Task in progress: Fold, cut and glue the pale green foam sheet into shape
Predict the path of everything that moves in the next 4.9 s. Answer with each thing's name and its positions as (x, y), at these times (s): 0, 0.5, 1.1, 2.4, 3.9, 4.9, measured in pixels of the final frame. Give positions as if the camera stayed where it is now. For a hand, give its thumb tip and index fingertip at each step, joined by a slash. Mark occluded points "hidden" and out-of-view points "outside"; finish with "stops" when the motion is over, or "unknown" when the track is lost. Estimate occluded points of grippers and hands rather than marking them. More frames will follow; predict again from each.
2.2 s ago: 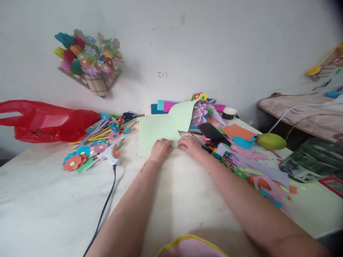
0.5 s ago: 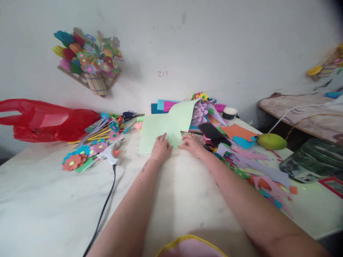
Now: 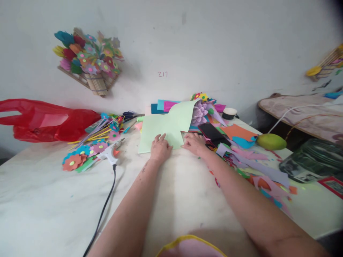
left hand: (171, 147)/(169, 149) (171, 147)/(168, 149) (172, 147)/(168, 150) (158, 151)/(157, 149) (156, 150)/(154, 151) (147, 151)/(146, 151)
right hand: (182, 146)/(187, 147) (182, 145)/(189, 143) (172, 141)/(170, 140) (167, 149)/(168, 149) (164, 148)/(169, 149) (156, 147)/(167, 146)

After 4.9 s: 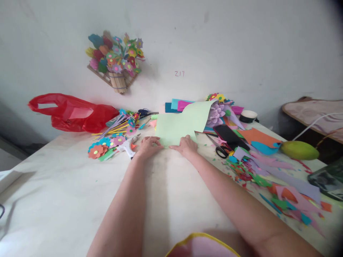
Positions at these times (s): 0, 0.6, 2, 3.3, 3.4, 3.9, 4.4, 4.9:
left hand: (162, 147)/(160, 147) (162, 147)/(160, 146) (161, 148)/(159, 148) (155, 149)/(152, 149) stops
right hand: (170, 145)/(180, 145) (171, 145)/(180, 144) (171, 147)/(166, 148) (167, 154)/(165, 151) (167, 154)/(165, 151) (162, 151)/(161, 149) (162, 149)/(164, 150) (161, 148)/(164, 150)

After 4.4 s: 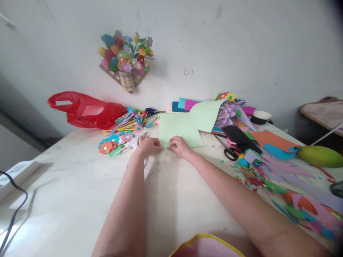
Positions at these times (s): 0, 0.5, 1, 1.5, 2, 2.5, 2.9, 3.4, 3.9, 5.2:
left hand: (161, 148)/(159, 149) (162, 148)/(159, 148) (162, 147)/(159, 147) (162, 147)/(159, 147) (166, 144)/(164, 134) (166, 144)/(162, 135) (169, 141)/(165, 132) (168, 143)/(165, 136) (173, 146)/(163, 136) (174, 145)/(162, 136)
right hand: (169, 147)/(170, 149) (167, 147)/(170, 148) (167, 146)/(170, 148) (166, 146)/(172, 147) (167, 146)/(171, 148) (175, 146)/(178, 148) (171, 145)/(172, 148) (176, 145)/(177, 136) (189, 145)/(187, 137) (196, 149)/(196, 152)

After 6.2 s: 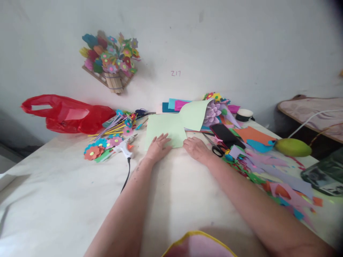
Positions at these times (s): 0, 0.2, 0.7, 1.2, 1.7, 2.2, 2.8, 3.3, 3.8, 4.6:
left hand: (170, 147)/(171, 140) (171, 149)/(171, 146) (170, 148)/(170, 148) (170, 148)/(170, 148) (169, 148)/(169, 146) (168, 148)/(167, 148) (167, 147)/(166, 148) (166, 147)/(166, 148) (167, 147)/(164, 147) (167, 146)/(161, 140)
right hand: (185, 147)/(186, 150) (186, 146)/(186, 149) (180, 147)/(181, 148) (174, 146)/(174, 146) (173, 147)/(173, 147) (172, 147)/(172, 148) (172, 146)/(174, 148) (171, 146)/(174, 148) (170, 146)/(175, 148) (177, 146)/(180, 147)

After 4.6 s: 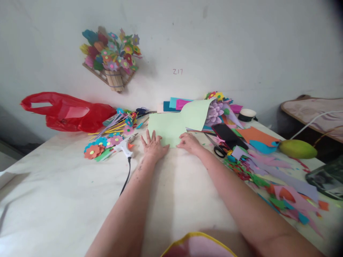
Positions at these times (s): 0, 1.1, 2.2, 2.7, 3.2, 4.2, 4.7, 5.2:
left hand: (168, 146)/(162, 140) (173, 146)/(171, 147) (178, 146)/(171, 135) stops
right hand: (178, 146)/(181, 147) (182, 148)/(182, 148) (182, 146)/(183, 148) (184, 146)/(186, 148) (185, 147)/(188, 148) (186, 144)/(196, 141) (183, 145)/(192, 142) (182, 146)/(191, 142)

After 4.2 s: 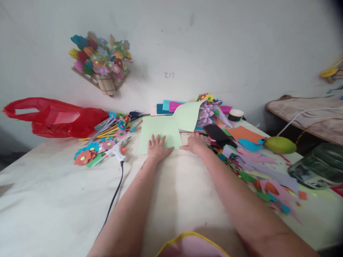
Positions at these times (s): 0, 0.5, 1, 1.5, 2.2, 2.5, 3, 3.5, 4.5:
right hand: (179, 146)/(189, 142) (176, 146)/(185, 143) (176, 147)/(184, 143) (175, 147)/(178, 143) (167, 152)/(167, 150) (162, 153)/(163, 151) (162, 150)/(163, 151) (161, 151)/(163, 151) (158, 150)/(164, 151)

